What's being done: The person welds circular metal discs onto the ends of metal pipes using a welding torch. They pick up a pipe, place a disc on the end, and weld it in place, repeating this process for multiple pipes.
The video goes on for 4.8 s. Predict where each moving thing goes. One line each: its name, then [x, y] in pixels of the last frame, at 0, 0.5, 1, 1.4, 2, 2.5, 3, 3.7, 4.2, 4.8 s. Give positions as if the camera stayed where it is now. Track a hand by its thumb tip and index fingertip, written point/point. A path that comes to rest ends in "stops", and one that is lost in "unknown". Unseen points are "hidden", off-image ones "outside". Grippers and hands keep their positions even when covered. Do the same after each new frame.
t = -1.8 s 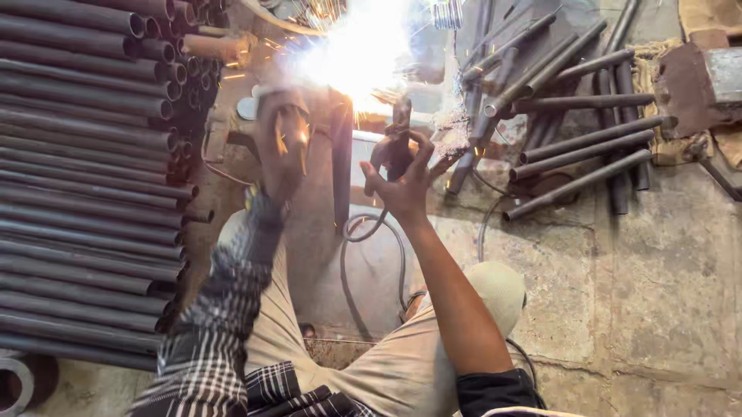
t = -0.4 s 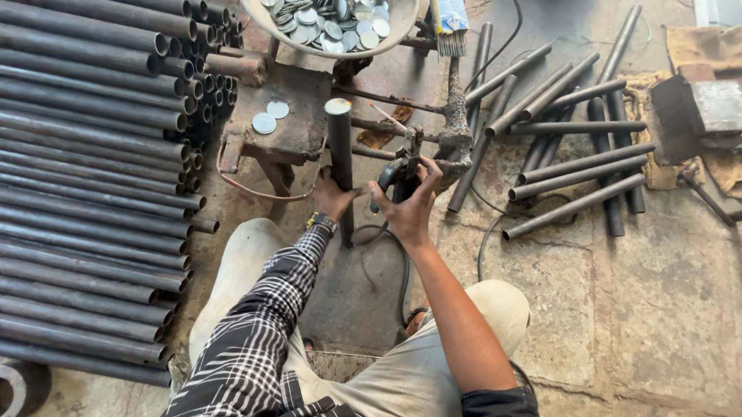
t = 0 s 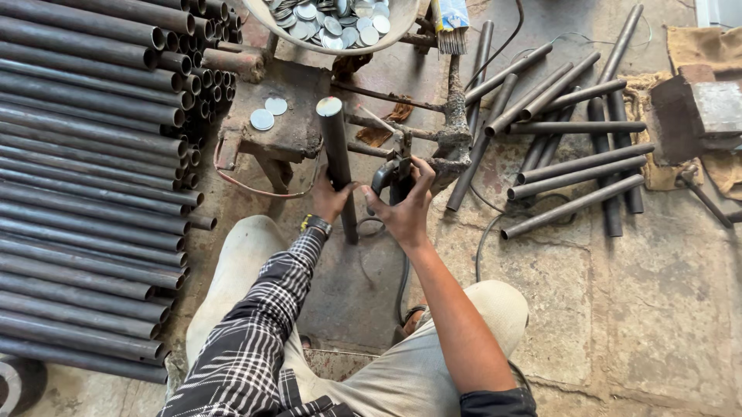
welding electrode holder: [400, 177] [390, 172] [390, 172] [385, 173] [387, 167] [440, 180] [615, 264] [710, 406] [682, 327] [571, 218]
dark steel pipe: [340, 171] [342, 168] [344, 170] [344, 170] [344, 170] [344, 170] [336, 169] [634, 131] [579, 124] [579, 124]
small dark stack of metal discs: hidden hidden [318, 202] [320, 226] [319, 223] [320, 204] hidden hidden [424, 199] [235, 207]
left hand: [357, 183]/[334, 166] [354, 183]/[337, 166] [346, 208]/[320, 193] [335, 224]/[330, 224] [331, 220]/[327, 217] [333, 203]/[327, 200] [349, 183]/[326, 169] [595, 136]/[626, 102] [430, 211]/[440, 186] [249, 204]/[238, 200]
right hand: [363, 185]/[405, 159] [353, 189]/[393, 157] [350, 192]/[390, 158] [347, 191]/[389, 158] [353, 188]/[385, 160] [411, 179]/[463, 162] [625, 247]/[642, 274] outside [691, 317]/[702, 338] [566, 207]/[596, 213]

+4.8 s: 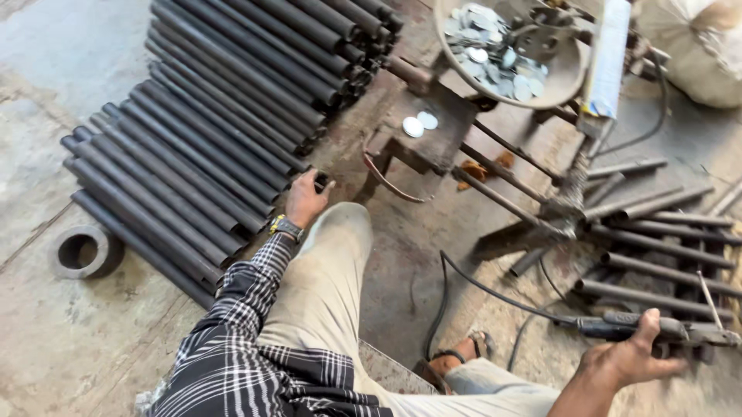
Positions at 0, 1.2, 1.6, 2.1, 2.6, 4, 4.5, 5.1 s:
welding electrode holder: [649, 330] [624, 293] [618, 293] [645, 341] [648, 347] [538, 227] [528, 213] [533, 218]
dark steel pipe: hidden [219, 76] [223, 47] [382, 72] [498, 169] [449, 196] stops
small dark stack of metal discs: [320, 182] hidden hidden hidden hidden hidden hidden [482, 125]
left hand: [334, 184]/[325, 177] [280, 118]/[268, 128] [283, 89]/[286, 95] [395, 42]/[364, 12] [473, 221]/[468, 195] [406, 130]/[399, 111] [403, 120]/[395, 104] [493, 141]/[497, 120]
right hand: [650, 317]/[678, 337] [617, 278]/[650, 293] [615, 274]/[646, 293] [648, 322]/[677, 341] [653, 335]/[690, 352] [521, 216]/[556, 217] [505, 210]/[541, 209] [506, 209]/[544, 207]

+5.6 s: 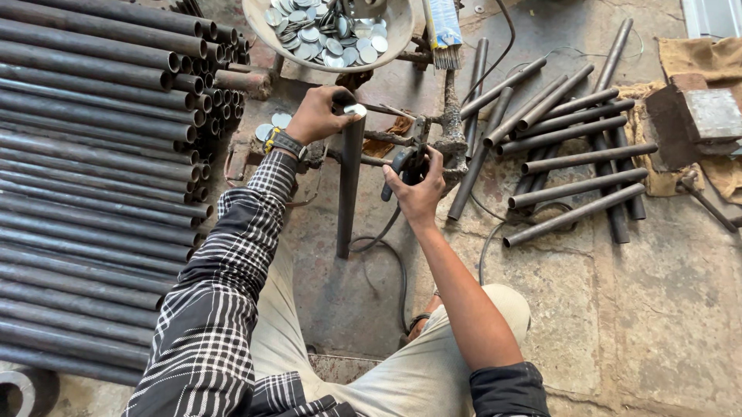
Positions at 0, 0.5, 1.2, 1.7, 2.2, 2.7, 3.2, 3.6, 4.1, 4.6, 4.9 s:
small dark stack of metal discs: [341, 102] [332, 102] [331, 100] [333, 102] [327, 89] [325, 88] [334, 159] [341, 211] [332, 182] hidden hidden
left hand: [359, 116]/[354, 101] [350, 112]/[345, 101] [349, 111]/[346, 102] [358, 113]/[346, 104] [338, 99]/[341, 103] [334, 100]/[339, 104] [323, 105]/[316, 91] [354, 208]/[351, 205] [353, 188]/[335, 172] [349, 186]/[350, 171] [357, 190]/[338, 163]
right hand: [386, 166]/[417, 150] [377, 171]/[407, 154] [374, 170]/[406, 150] [375, 170]/[405, 153] [371, 170]/[405, 148] [371, 169]/[404, 148] [374, 173]/[404, 146] [379, 165]/[414, 148] [377, 167]/[421, 146] [375, 170]/[415, 148] [373, 172]/[412, 148]

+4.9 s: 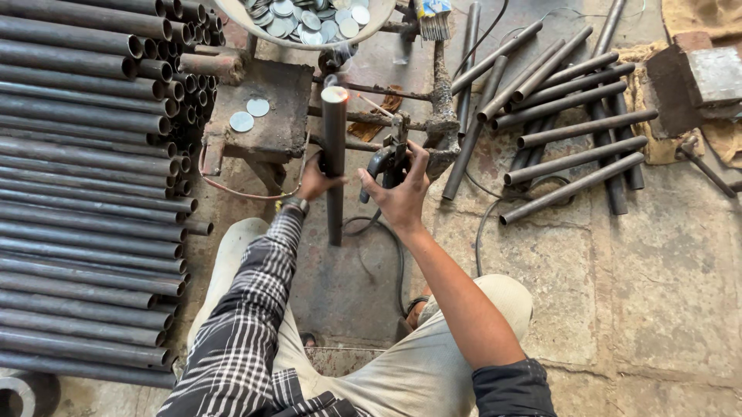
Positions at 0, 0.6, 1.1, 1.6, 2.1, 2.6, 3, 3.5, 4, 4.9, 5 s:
welding electrode holder: [395, 160] [378, 167] [371, 167] [372, 166] [426, 178] [471, 187] [604, 248] [721, 374] [701, 299] [492, 141] [492, 144]
dark steel pipe: [335, 166] [330, 170] [334, 171] [334, 171] [334, 171] [334, 171] [331, 178] [558, 113] [576, 118] stops
round metal disc: [334, 94] [310, 102] [311, 100] [311, 100] [311, 100] [311, 100] [310, 114] hidden hidden hidden hidden
small dark stack of metal discs: hidden hidden [302, 207] [302, 213] [312, 197] [319, 184] [337, 185] [364, 187] [401, 190] [121, 176] [119, 137]
left hand: [348, 180]/[326, 152] [345, 179]/[322, 158] [322, 206]/[302, 196] [319, 212]/[306, 206] [317, 212]/[307, 204] [342, 191]/[323, 177] [347, 198]/[332, 187] [527, 164]/[526, 118] [417, 194]/[418, 156] [134, 163]/[124, 168] [133, 125]/[132, 132]
right hand: [360, 169]/[402, 143] [343, 185]/[384, 152] [337, 187]/[372, 152] [339, 184]/[377, 147] [346, 181]/[374, 146] [465, 170]/[469, 172] [632, 236]/[622, 235] outside/[740, 375] [703, 286]/[714, 292] [471, 147]/[501, 124] [472, 145]/[508, 125]

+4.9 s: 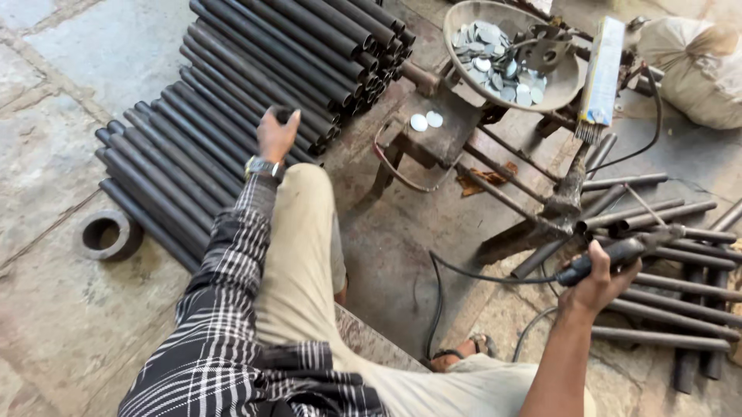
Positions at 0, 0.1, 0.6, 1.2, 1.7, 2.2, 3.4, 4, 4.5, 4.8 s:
welding electrode holder: [617, 255] [614, 258] [608, 257] [611, 267] [626, 283] [644, 288] [598, 256] [563, 230] [554, 216] [559, 217]
dark steel pipe: hidden hidden hidden [245, 33] [343, 4] [476, 142] [452, 193] [467, 200] stops
small dark stack of metal discs: [282, 115] [296, 86] hidden hidden hidden hidden hidden hidden hidden [458, 117]
left hand: [298, 111]/[286, 110] [313, 84]/[305, 88] [344, 86]/[314, 107] [285, 44]/[286, 52] [356, 19]/outside [507, 109]/[505, 80] [459, 216]/[442, 184] [429, 137]/[431, 116] [418, 137]/[417, 121] [470, 130]/[473, 115]
right hand: [595, 250]/[631, 245] [596, 249]/[636, 249] [601, 245]/[619, 245] [603, 255]/[624, 250] [615, 270]/[638, 267] [626, 277]/[646, 276] [574, 253]/[600, 244] [537, 224]/[566, 218] [529, 208]/[560, 204] [529, 208]/[566, 201]

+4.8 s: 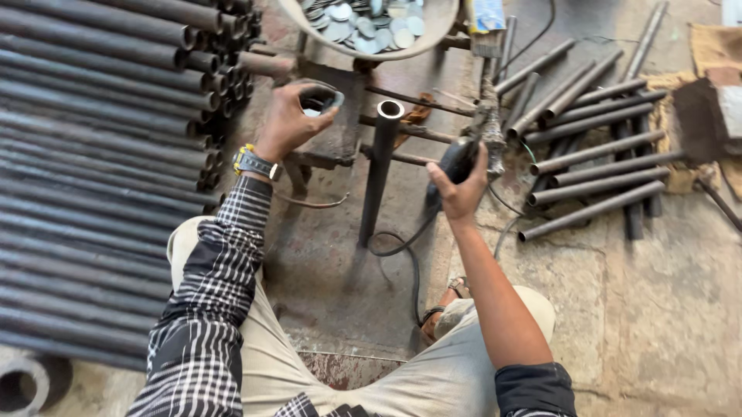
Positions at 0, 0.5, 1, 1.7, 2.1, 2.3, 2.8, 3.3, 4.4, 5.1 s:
welding electrode holder: [461, 162] [458, 158] [454, 163] [457, 162] [458, 162] [458, 163] [450, 166] [442, 167] [442, 165] [458, 169]
small dark stack of metal discs: [315, 101] [374, 97] [371, 98] [369, 91] [358, 98] [356, 100] [362, 102] [362, 103] hidden [334, 90]
left hand: [335, 109]/[331, 91] [397, 112]/[386, 99] [392, 115]/[384, 97] [394, 109]/[386, 83] [383, 117]/[382, 106] [378, 117]/[376, 102] [385, 116]/[380, 101] [386, 115]/[378, 104] [369, 100]/[372, 97] [351, 102]/[345, 83]
right hand: [429, 166]/[463, 141] [427, 174]/[464, 144] [422, 180]/[457, 145] [425, 181]/[461, 147] [427, 178]/[462, 147] [425, 180]/[462, 147] [420, 182]/[457, 149] [412, 183]/[454, 144] [407, 186]/[456, 145] [421, 179]/[474, 153]

